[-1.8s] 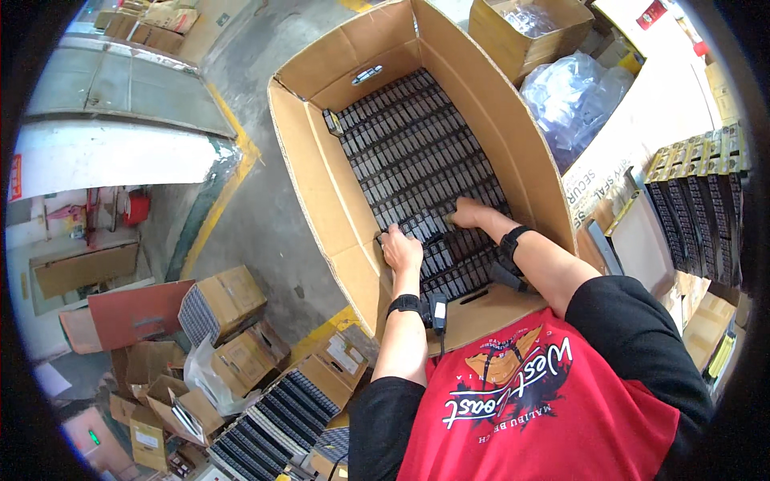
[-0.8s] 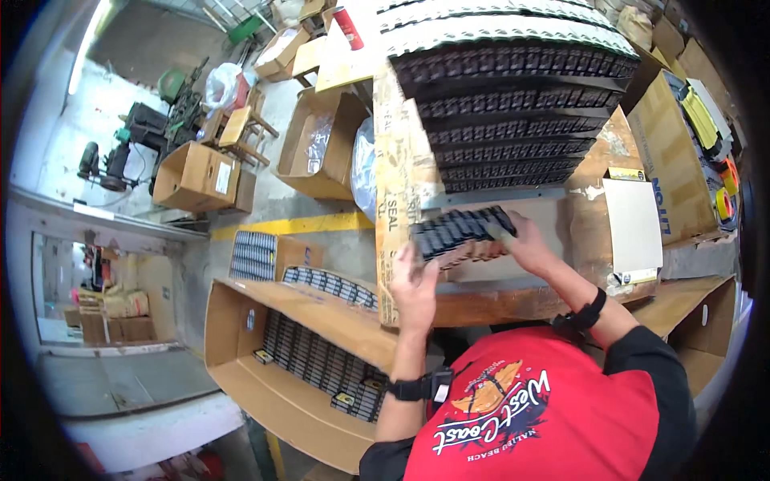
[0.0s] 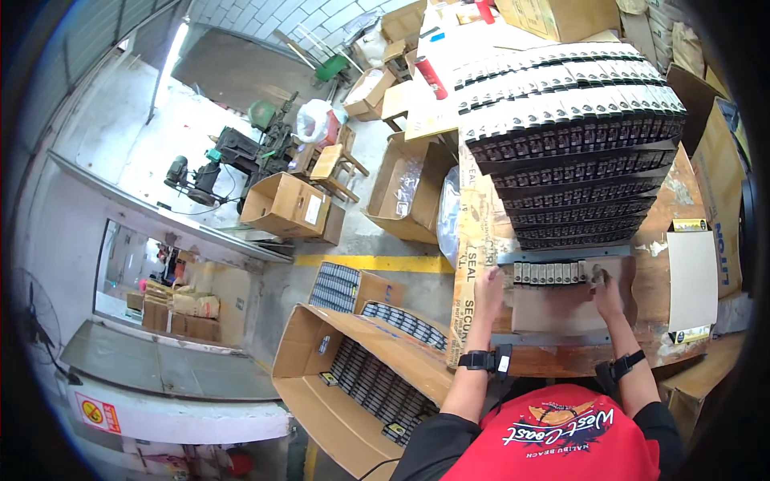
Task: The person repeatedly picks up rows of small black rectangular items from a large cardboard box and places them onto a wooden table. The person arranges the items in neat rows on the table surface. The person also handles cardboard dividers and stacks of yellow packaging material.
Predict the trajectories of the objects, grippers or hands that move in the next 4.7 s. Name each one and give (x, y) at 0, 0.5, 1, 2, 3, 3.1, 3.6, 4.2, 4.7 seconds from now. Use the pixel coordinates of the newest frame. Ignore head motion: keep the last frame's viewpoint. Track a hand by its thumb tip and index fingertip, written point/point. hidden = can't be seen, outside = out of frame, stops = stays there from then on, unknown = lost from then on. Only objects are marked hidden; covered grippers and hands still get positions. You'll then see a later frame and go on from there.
row of small black boxes: hidden hidden hidden (701, 399) hidden (677, 302) (612, 288) (601, 285) (604, 279)
left hand: (503, 272)/(503, 273) (618, 305)/(620, 303) unknown
right hand: (595, 274)/(597, 270) (716, 342)/(724, 326) unknown

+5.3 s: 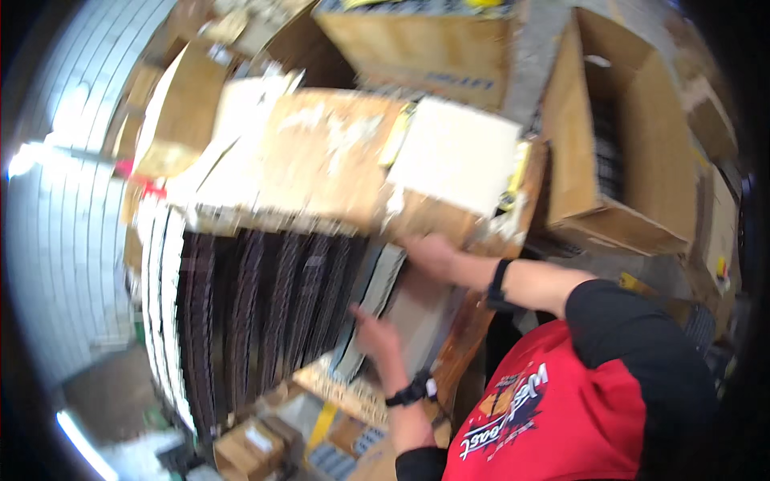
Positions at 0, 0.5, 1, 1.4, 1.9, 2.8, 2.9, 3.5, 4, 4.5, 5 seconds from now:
row of small black boxes: hidden hidden (590, 149) (583, 153) (620, 68) (402, 351) (394, 350) (384, 362) stops
small black and yellow box: hidden hidden hidden hidden hidden (480, 473) (480, 473) (480, 473) (480, 473) (464, 473) (447, 473)
left hand: (376, 322)/(348, 309) (503, 141)/(490, 119) (577, 134)/(581, 127) (574, 151)/(568, 146) (597, 73)/(587, 61) (400, 375)/(399, 377) (390, 372)/(391, 374) (399, 434)/(390, 422) (465, 478)/(471, 476) (479, 460)/(479, 464) (449, 470)/(455, 466)
right hand: (418, 258)/(404, 239) (574, 98)/(567, 97) (599, 160)/(600, 161) (596, 155)/(598, 158) (645, 78)/(649, 76) (417, 326)/(418, 318) (402, 327)/(410, 321) (416, 297)/(410, 288) outside (458, 454)/(457, 452) (461, 469)/(452, 463)

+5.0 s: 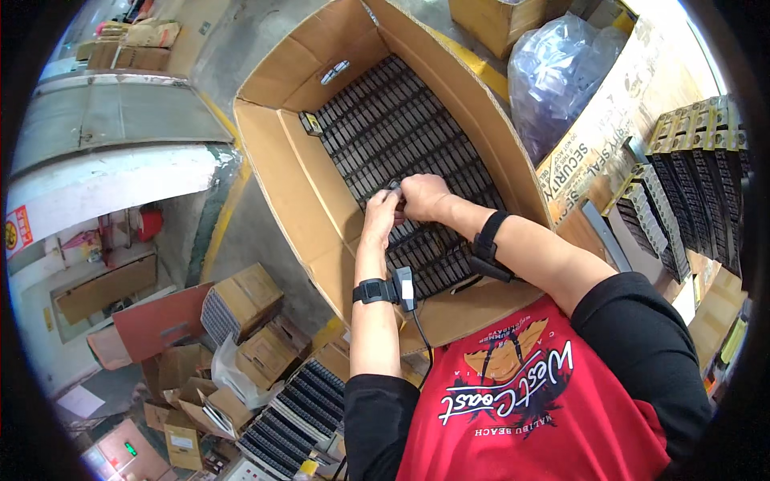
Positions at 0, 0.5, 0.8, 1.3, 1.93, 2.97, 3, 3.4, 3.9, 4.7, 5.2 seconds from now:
row of small black boxes: hidden hidden (425, 243) (424, 244) (520, 150) (659, 260) (664, 266) stops
row of small black boxes: hidden hidden hidden hidden hidden hidden hidden hidden (467, 241) (475, 239) (438, 121)
small black and yellow box: (393, 190) (419, 200) hidden hidden hidden hidden hidden hidden hidden hidden hidden
left hand: (400, 193)/(400, 201) (419, 198)/(423, 199) (403, 233)/(405, 243) (396, 247)/(394, 248) (394, 172)/(367, 152) (651, 249)/(642, 238) (653, 252)/(644, 242) (418, 181)/(418, 177) (459, 253)/(448, 251) (449, 262)/(443, 242) (329, 136)/(339, 123)
right hand: (403, 216)/(412, 200) (426, 210)/(435, 201) (444, 248)/(451, 234) (450, 231)/(454, 236) (560, 157)/(573, 134) (655, 277)/(656, 276) (656, 282)/(660, 279) (667, 262)/(670, 247) (493, 234)/(498, 224) (485, 209)/(487, 208) (521, 137)/(538, 86)

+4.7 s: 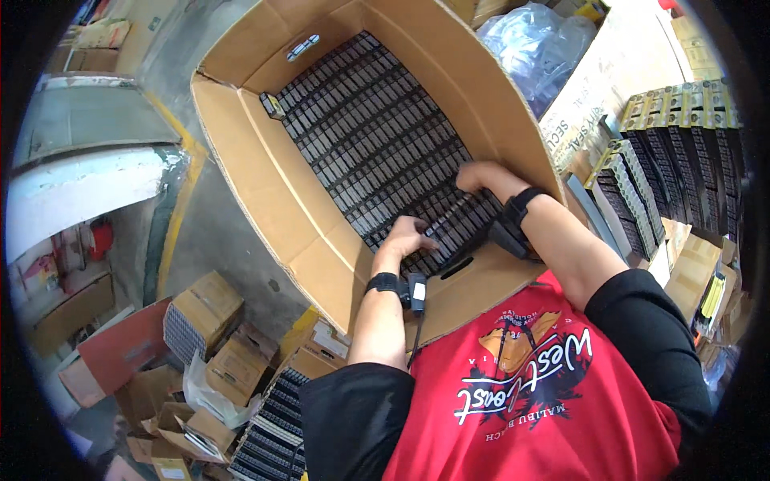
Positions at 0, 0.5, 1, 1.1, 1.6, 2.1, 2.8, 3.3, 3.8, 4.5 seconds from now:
row of small black boxes: (455, 220) (465, 78) (613, 225) (606, 223) (593, 203) (594, 200) (611, 204) stops
small black and yellow box: (272, 105) (272, 105) (272, 105) (272, 105) (272, 105) (272, 105) (272, 105) (275, 107) (330, 114) (538, 179)
small black and yellow box: hidden hidden hidden hidden hidden hidden hidden (635, 253) (621, 243) (553, 179)
left hand: (432, 246)/(421, 226) (350, 80)/(347, 76) (601, 193)/(589, 182) (595, 184)/(582, 178) (593, 148)/(572, 148) (593, 162)/(576, 154) (647, 176)/(642, 161) (269, 116)/(262, 96) (269, 117)/(267, 102) (538, 219)/(534, 111)
right hand: (464, 188)/(464, 187) (552, 99)/(558, 54) (622, 254)/(629, 238) (616, 254)/(622, 241) (603, 223)/(601, 230) (604, 222)/(599, 223) (616, 229)/(608, 234) (633, 266)/(638, 259) (629, 257)/(631, 252) (567, 222)/(584, 189)

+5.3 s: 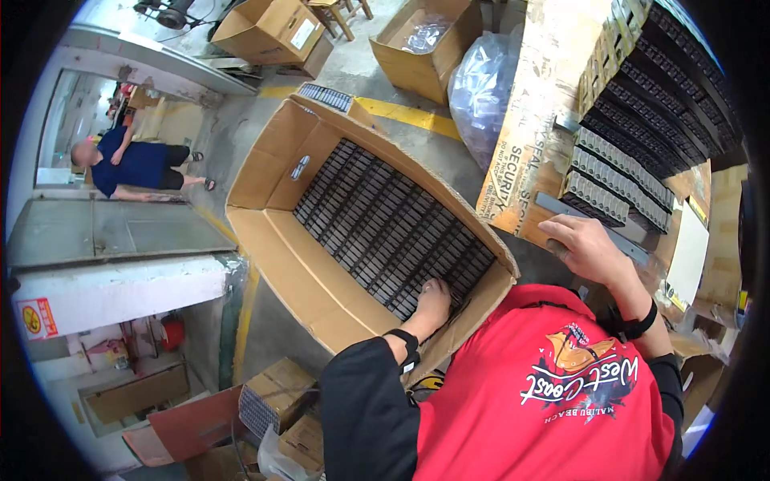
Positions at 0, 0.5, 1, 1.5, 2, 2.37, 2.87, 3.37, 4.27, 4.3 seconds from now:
row of small black boxes: hidden hidden hidden hidden (643, 378) (643, 378) (641, 375) hidden (635, 234) (633, 235)
left hand: (443, 306)/(439, 281) (452, 301)/(440, 291) (414, 233)/(397, 232) (697, 315)/(693, 303) (655, 368)/(653, 369) (632, 351)/(635, 351) (634, 358)/(638, 356) unknown
right hand: (557, 249)/(547, 228) (590, 263)/(586, 244) (682, 306)/(687, 292) (677, 384)/(675, 383) (614, 376)/(612, 376) (619, 376)/(618, 380) (624, 380)/(621, 382) (685, 420)/(686, 416) (651, 256)/(653, 245) (650, 254)/(651, 246)

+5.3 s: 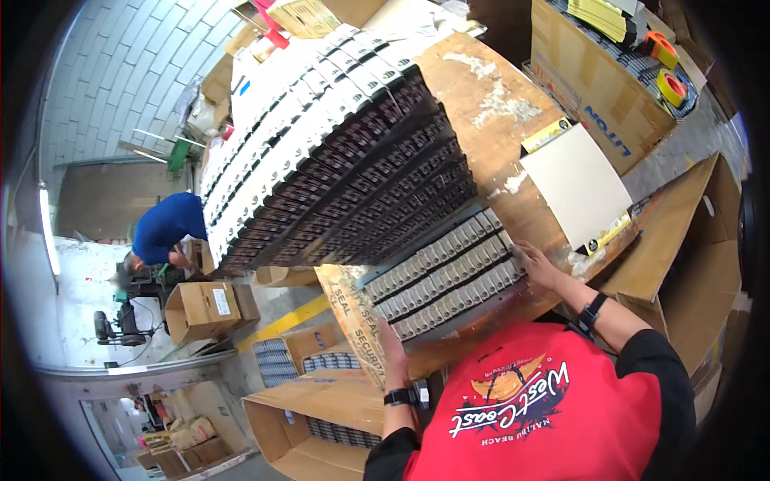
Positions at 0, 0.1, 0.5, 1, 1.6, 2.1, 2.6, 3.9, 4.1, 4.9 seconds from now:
row of small black boxes: (398, 277) (396, 278) (236, 222) (202, 142) (189, 157) (189, 157) hidden hidden hidden hidden
row of small black boxes: (466, 234) (465, 235) (421, 77) (277, 34) (267, 40) (267, 40) hidden hidden hidden hidden
row of small black boxes: (411, 297) (409, 301) (278, 289) (209, 163) (197, 176) (197, 176) hidden hidden hidden hidden
row of small black boxes: (478, 257) (476, 260) (463, 188) (295, 41) (293, 44) (293, 44) hidden hidden hidden hidden
row of small black boxes: (425, 319) (422, 323) (312, 360) (219, 192) (209, 189) (209, 189) (209, 189) (209, 189) (209, 189) hidden
row of small black boxes: (491, 281) (489, 285) (493, 265) (319, 56) (311, 74) (311, 74) (311, 74) (311, 74) (311, 74) hidden
cardboard divider with yellow flaps: hidden hidden (360, 258) (291, 159) (291, 164) (291, 164) (291, 164) (291, 164) (291, 164) hidden
cardboard divider with yellow flaps: (576, 185) (576, 185) (576, 185) (576, 185) (578, 186) (536, 199) (554, 181) (456, 284) (456, 284) (440, 273)
left hand: (377, 322)/(380, 318) (378, 324)/(384, 316) (252, 366)/(237, 339) (177, 258)/(189, 231) (373, 321)/(375, 317) (442, 280)/(442, 278) (459, 269)/(450, 258) (399, 284)/(399, 271) (398, 281)/(394, 269) (434, 327)/(433, 319)
right hand: (512, 255)/(506, 246) (513, 254)/(507, 246) (595, 192)/(558, 125) outside/(344, 18) (539, 149)/(533, 136) (567, 144)/(563, 135) (600, 123)/(588, 104) (473, 235)/(470, 228) (473, 233)/(469, 225) (518, 272)/(515, 267)

